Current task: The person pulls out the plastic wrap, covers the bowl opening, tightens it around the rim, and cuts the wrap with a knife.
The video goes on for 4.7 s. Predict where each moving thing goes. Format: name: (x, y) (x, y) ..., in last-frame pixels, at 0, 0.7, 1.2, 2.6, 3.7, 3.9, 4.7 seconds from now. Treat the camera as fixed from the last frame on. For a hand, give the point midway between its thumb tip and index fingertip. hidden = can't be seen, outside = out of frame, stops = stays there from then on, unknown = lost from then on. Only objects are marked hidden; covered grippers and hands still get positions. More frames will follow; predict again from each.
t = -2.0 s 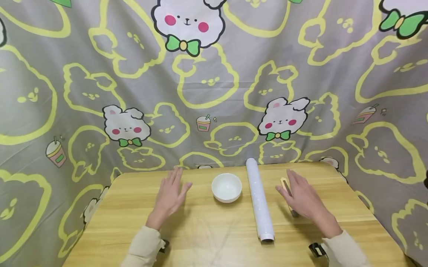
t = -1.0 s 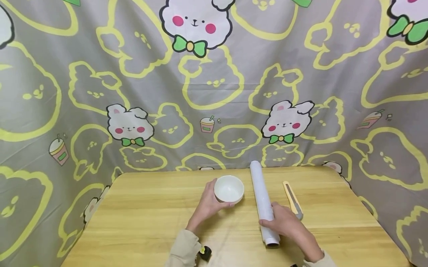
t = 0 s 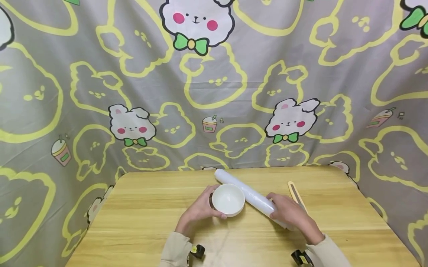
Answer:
white bowl: (228, 200) (233, 199) (237, 196) stops
roll of plastic wrap: (253, 197) (237, 181) stops
left hand: (225, 203) (226, 200) (229, 197) (232, 178) (231, 170) stops
right hand: (270, 209) (261, 183) (260, 180) (242, 178) (244, 178) (245, 177) (254, 180)

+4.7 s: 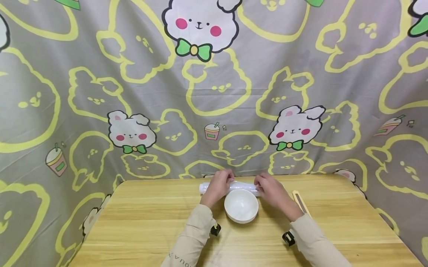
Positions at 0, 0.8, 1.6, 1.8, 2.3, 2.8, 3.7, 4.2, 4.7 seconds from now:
left hand: (233, 181) (219, 185) (216, 188) (214, 188) (209, 185) (213, 178) (212, 165) (209, 157) (207, 150)
right hand: (258, 188) (259, 182) (267, 180) (267, 179) (266, 178) (266, 175) (267, 164) (267, 156) (268, 147)

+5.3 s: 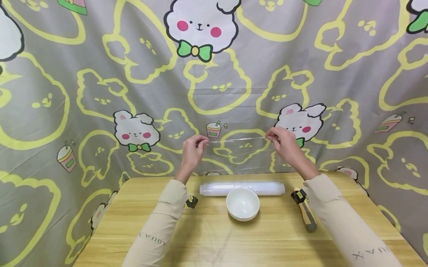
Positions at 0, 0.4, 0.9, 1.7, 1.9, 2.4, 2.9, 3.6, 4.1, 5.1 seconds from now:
left hand: (207, 140) (207, 137) (209, 142) (210, 173) (210, 180) (208, 205) (209, 226) (209, 241) (212, 246) (211, 234)
right hand: (268, 137) (269, 134) (273, 138) (283, 172) (285, 180) (287, 206) (289, 230) (285, 248) (284, 252) (276, 237)

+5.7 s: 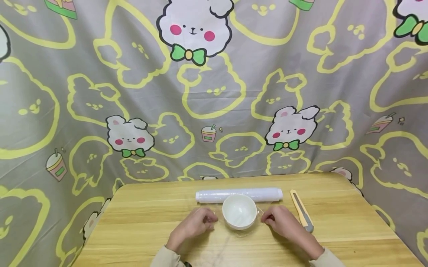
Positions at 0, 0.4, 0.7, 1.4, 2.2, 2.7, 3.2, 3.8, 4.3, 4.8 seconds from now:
white bowl: (239, 211) (239, 211) (239, 211) (240, 211) (239, 212) (240, 212) (236, 212) (224, 210) (222, 209) (219, 207)
roll of plastic wrap: (239, 194) (239, 194) (239, 194) (239, 194) (239, 194) (237, 194) (238, 196) (244, 207) (245, 215) (242, 215)
left hand: (216, 227) (222, 222) (224, 216) (226, 210) (215, 214) (235, 230) (229, 228) (216, 219) (215, 217) (214, 214)
right hand: (264, 224) (261, 219) (258, 217) (253, 215) (269, 206) (254, 188) (254, 195) (252, 209) (248, 216) (246, 207)

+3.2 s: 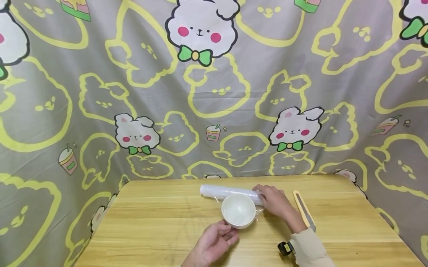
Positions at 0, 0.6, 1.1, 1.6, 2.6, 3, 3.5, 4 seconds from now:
white bowl: (239, 211) (227, 208) (224, 207) (222, 205) (222, 203) (220, 203) stops
roll of plastic wrap: (241, 194) (247, 205) (248, 214) (245, 214) (245, 211) (248, 211) (249, 212) (252, 210)
left hand: (232, 225) (219, 216) (218, 214) (217, 211) (217, 209) stops
right hand: (257, 194) (255, 208) (251, 214) (249, 206) (247, 203) (248, 203) (248, 201) (254, 195)

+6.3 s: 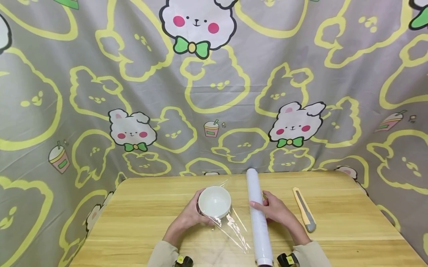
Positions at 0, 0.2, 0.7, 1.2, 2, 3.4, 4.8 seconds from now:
yellow and gray utility knife: (304, 209) (304, 209) (303, 207) (305, 198) (306, 195) (303, 194) (257, 189)
left hand: (210, 208) (210, 208) (210, 208) (211, 208) (211, 208) (211, 209) (240, 175)
right hand: (259, 198) (263, 194) (302, 200) (305, 199) (305, 189) (299, 187) (255, 180)

